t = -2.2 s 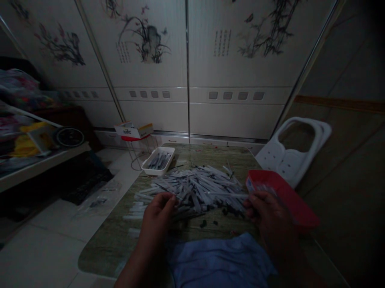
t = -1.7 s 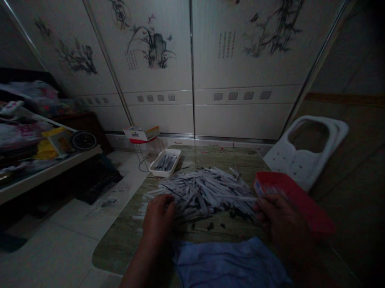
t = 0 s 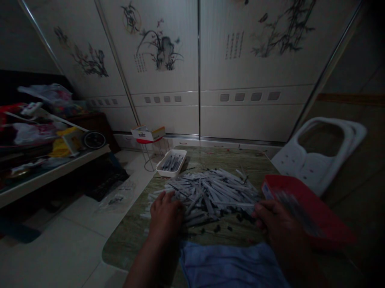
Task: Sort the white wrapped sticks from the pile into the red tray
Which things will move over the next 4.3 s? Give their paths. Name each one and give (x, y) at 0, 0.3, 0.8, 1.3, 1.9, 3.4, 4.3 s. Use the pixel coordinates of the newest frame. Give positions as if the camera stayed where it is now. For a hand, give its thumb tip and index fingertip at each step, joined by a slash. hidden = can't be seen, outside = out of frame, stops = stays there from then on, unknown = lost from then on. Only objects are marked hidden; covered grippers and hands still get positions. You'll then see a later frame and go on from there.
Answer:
translucent white stick (pen barrel): (241, 204) (236, 206) (229, 207) (224, 205) (231, 202) (213, 218) (215, 220)
left hand: (180, 211)/(183, 210) (180, 210)/(183, 209) (189, 199)/(191, 188) (196, 198)/(193, 196) (200, 203)/(200, 199) (201, 198)/(202, 196) (205, 201)/(204, 197)
right hand: (256, 205)/(254, 212) (253, 206)/(252, 213) (248, 207)/(247, 213) (245, 208)/(242, 215) (255, 206)/(253, 210) (218, 229)/(209, 222) (218, 229)/(210, 224)

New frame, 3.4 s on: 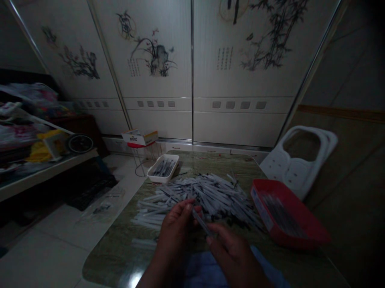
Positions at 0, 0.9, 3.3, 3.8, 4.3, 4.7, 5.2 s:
translucent white stick (pen barrel): (203, 224) (205, 226) hidden hidden hidden (251, 216) (233, 221)
left hand: (192, 204)/(193, 202) (196, 207)/(195, 203) (167, 200)/(167, 200) (189, 211)/(190, 210) (201, 223)/(206, 216) (202, 221)/(203, 218) (201, 218)/(201, 220)
right hand: (207, 236)/(199, 229) (207, 236)/(200, 231) (268, 213)/(269, 218) unknown

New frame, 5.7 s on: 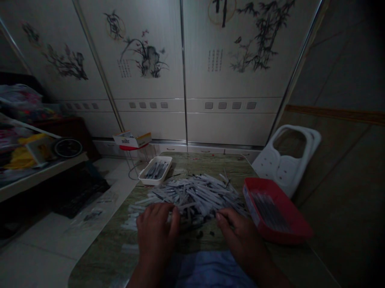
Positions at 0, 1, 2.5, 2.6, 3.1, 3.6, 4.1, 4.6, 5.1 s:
translucent white stick (pen barrel): (224, 218) (221, 220) (194, 231) (194, 231) (194, 228) (197, 222) (210, 220) (217, 217) (217, 220)
thin dark pen refill: hidden hidden (164, 201) (165, 201) (171, 201) (182, 201) hidden hidden hidden
left hand: (177, 211)/(177, 211) (173, 216)/(175, 215) (170, 202)/(164, 192) (171, 202)/(165, 192) (178, 204)/(173, 196) (186, 210)/(187, 202) (186, 212)/(187, 208) (193, 230)/(196, 228) (213, 238)/(214, 237)
right hand: (220, 216)/(215, 221) (218, 221)/(212, 219) (209, 245)/(205, 249) (208, 246)/(205, 250) (208, 244)/(205, 249) (208, 239)/(205, 245) (214, 227)/(212, 230) (220, 224)/(219, 227) (221, 224)/(220, 226)

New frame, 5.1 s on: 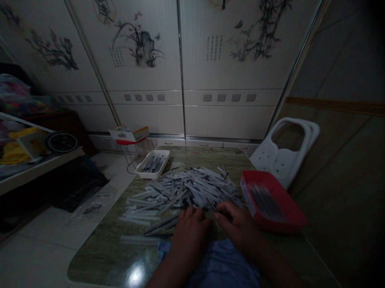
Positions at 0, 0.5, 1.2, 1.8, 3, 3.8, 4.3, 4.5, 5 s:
translucent white stick (pen barrel): (214, 211) (209, 209) (195, 211) (198, 212) (197, 210) (193, 211) stops
left hand: (209, 229)/(211, 227) (188, 203)/(189, 202) (178, 202)/(177, 200) (182, 204)/(181, 202) (180, 201)/(178, 199) (173, 196)/(179, 197) (174, 196)/(178, 197) (176, 198)/(179, 202) (176, 198)/(178, 202)
right hand: (217, 215)/(216, 217) (218, 217)/(215, 218) (210, 222)/(207, 223) (212, 223)/(210, 224) (209, 221)/(208, 217) (206, 218)/(204, 227) (205, 219)/(203, 230) (204, 219)/(203, 229) (204, 219)/(204, 232)

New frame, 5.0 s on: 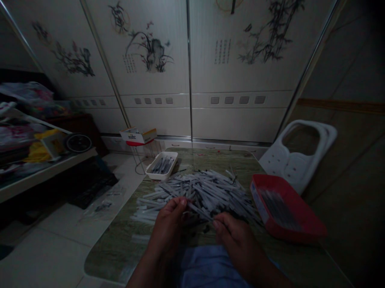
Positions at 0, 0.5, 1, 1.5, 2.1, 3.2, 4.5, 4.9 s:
translucent white stick (pen barrel): (203, 213) (202, 215) (201, 217) (205, 217) (201, 220) (201, 217) (175, 203) (177, 205)
left hand: (187, 200)/(189, 203) (187, 200)/(189, 201) (186, 200)/(188, 199) (186, 200)/(190, 200) (186, 201)/(189, 200) (187, 201)/(191, 199) (164, 198)/(166, 197) (166, 199)/(168, 198)
right hand: (215, 223)/(215, 236) (212, 225)/(214, 225) (213, 223)/(211, 243) (210, 226)/(210, 233) (210, 228)/(206, 245) (213, 223)/(209, 242) (215, 221)/(208, 218) (213, 221)/(209, 220)

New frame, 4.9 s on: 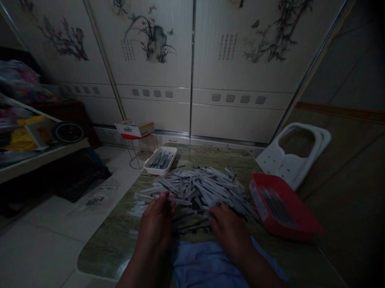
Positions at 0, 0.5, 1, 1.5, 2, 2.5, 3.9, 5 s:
translucent white stick (pen barrel): (178, 201) (181, 202) (190, 206) (198, 206) (195, 205) (196, 206) (195, 205) (203, 211)
left hand: (167, 194)/(169, 193) (170, 194)/(171, 195) (178, 195)/(179, 196) (186, 199)/(189, 199) (181, 197)/(184, 196) (183, 196)/(184, 196) (182, 195)/(183, 195) (191, 205)/(193, 203)
right hand: (214, 218)/(209, 217) (215, 217)/(214, 221) (217, 209)/(211, 200) (215, 213)/(210, 207) (214, 219)/(213, 214) (215, 218)/(213, 215) (218, 212)/(216, 212) (218, 204)/(215, 212)

